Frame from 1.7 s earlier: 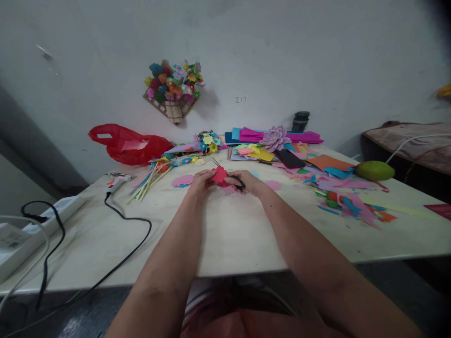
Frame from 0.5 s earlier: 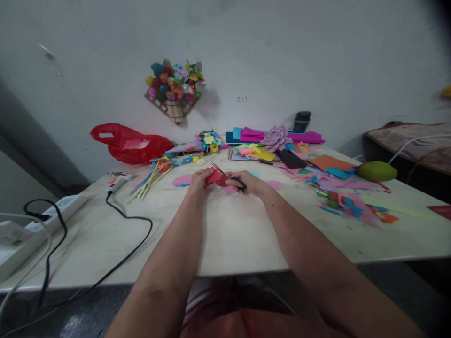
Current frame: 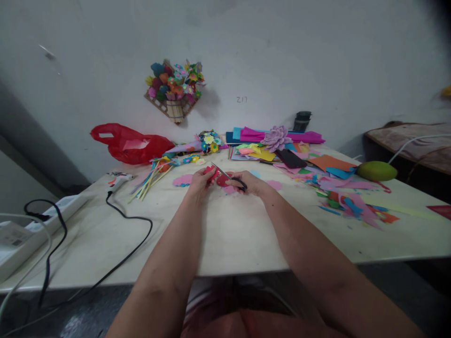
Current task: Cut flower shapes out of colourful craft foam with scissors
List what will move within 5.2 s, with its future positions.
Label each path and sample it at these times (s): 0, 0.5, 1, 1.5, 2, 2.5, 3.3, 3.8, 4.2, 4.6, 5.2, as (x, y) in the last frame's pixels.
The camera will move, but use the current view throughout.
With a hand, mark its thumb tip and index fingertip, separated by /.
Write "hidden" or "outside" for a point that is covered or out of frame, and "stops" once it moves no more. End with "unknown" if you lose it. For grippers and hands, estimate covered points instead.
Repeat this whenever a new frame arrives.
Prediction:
black-handled scissors: (231, 178) (232, 179) (232, 178) (233, 181) (232, 180) (231, 180) (236, 172) (237, 169) (234, 172) (232, 174) (233, 179)
red foam flower cutout: (212, 174) (213, 174) (216, 176) (216, 179) (218, 177) (217, 178) (223, 178) (223, 174) (215, 169) stops
left hand: (219, 168)/(214, 172) (221, 172)/(215, 173) (221, 173)/(218, 174) (221, 177)/(219, 176) (222, 175)/(216, 177) (219, 178)/(217, 175) (228, 179)/(223, 176) (227, 175)/(224, 175) (220, 169)/(217, 171) stops
right hand: (223, 184)/(229, 185) (224, 183)/(231, 187) (225, 181)/(230, 186) (226, 185)/(235, 190) (226, 183)/(235, 190) (222, 183)/(231, 187) (228, 178)/(231, 170) (227, 172)/(233, 168) (226, 174)/(230, 175) (228, 176)/(230, 182) (226, 181)/(233, 188)

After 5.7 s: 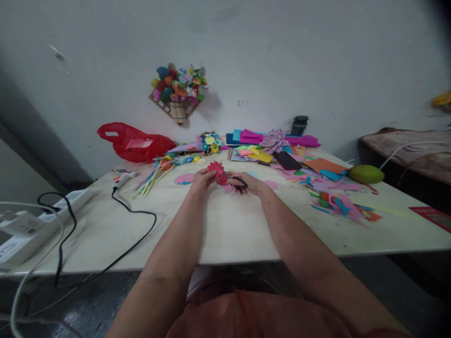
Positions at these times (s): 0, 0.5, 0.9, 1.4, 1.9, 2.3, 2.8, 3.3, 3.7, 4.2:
right hand: (225, 181)/(232, 187) (225, 182)/(230, 186) (225, 181)/(229, 186) (225, 182)/(228, 186) (225, 181)/(226, 184) (225, 181)/(228, 183) (225, 180)/(227, 183) (224, 183)/(225, 184) (224, 183)/(226, 184) (225, 181)/(222, 181)

